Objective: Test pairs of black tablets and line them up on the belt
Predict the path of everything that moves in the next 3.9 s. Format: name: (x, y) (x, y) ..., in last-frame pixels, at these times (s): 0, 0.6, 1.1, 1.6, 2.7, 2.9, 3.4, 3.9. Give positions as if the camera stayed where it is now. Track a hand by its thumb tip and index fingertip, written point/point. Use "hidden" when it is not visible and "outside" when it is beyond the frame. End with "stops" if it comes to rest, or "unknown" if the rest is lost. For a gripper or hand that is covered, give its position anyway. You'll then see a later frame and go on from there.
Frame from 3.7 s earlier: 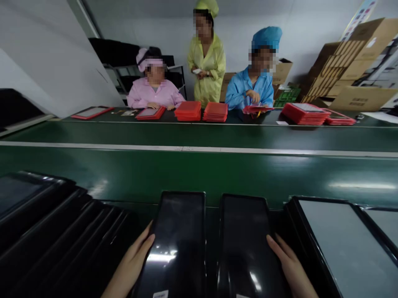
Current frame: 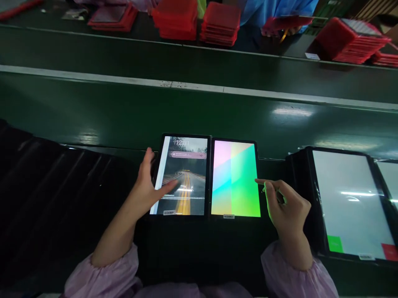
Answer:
left hand: (175, 176)/(150, 147) (159, 173)/(151, 155) (160, 172)/(152, 156) (159, 173)/(152, 156) (158, 173)/(152, 157) (159, 172)/(153, 157) (170, 170)/(154, 152) (167, 170)/(153, 154)
right hand: (265, 180)/(256, 190) (246, 205)/(241, 216) (249, 206)/(249, 222) (243, 214)/(250, 233) (243, 211)/(246, 226) (245, 208)/(247, 225) (251, 205)/(254, 222) (251, 203)/(253, 221)

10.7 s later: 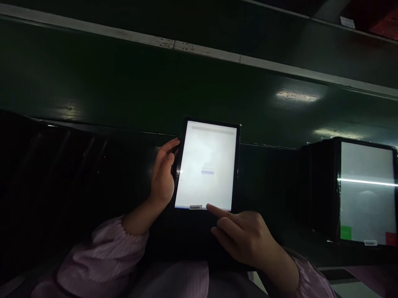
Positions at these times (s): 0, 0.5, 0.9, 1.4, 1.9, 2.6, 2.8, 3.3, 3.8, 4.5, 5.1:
left hand: (172, 148)/(177, 143) (171, 150)/(176, 144) (172, 151)/(178, 146) (173, 151)/(179, 146) (174, 152)/(180, 148) (174, 152)/(180, 148) (174, 152)/(180, 148) (175, 153)/(180, 149) (175, 153)/(181, 149) stops
right hand: (213, 222)/(219, 234) (217, 208)/(216, 216) (214, 214)/(214, 222) (213, 224)/(220, 236) (216, 207)/(219, 217) (232, 193)/(233, 209) (233, 195)/(233, 211) (238, 185)/(234, 196) (223, 191)/(219, 201) (210, 194)/(212, 205) (224, 187)/(220, 199)

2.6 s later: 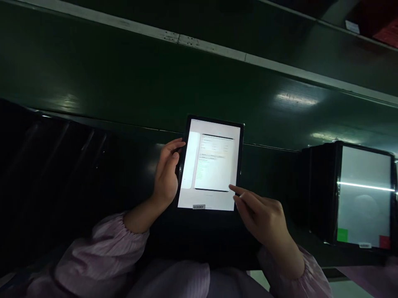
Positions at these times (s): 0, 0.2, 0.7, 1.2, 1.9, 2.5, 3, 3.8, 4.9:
left hand: (177, 149)/(183, 146) (177, 150)/(182, 145) (178, 150)/(183, 146) (178, 151)/(183, 147) (180, 151)/(185, 148) (180, 150)/(186, 148) (179, 150)/(187, 148) (180, 151)/(185, 146) (184, 194)/(180, 151)
right hand: (235, 193)/(235, 209) (236, 195)/(235, 211) (241, 185)/(236, 196) (226, 191)/(221, 201) (212, 194)/(214, 205) (227, 187)/(222, 199) (229, 189)/(226, 202) (224, 198)/(228, 214) (233, 190)/(232, 209)

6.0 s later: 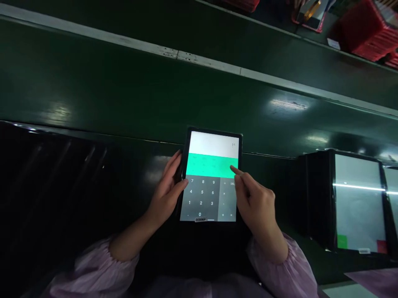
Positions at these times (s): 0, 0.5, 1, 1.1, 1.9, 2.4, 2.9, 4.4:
right hand: (237, 175)/(225, 170) (238, 180)/(225, 175) (233, 177)/(223, 171) (229, 179)/(219, 170) (233, 165)/(222, 159) (240, 162)/(228, 160) (238, 161)/(226, 156) (234, 154)/(224, 152)

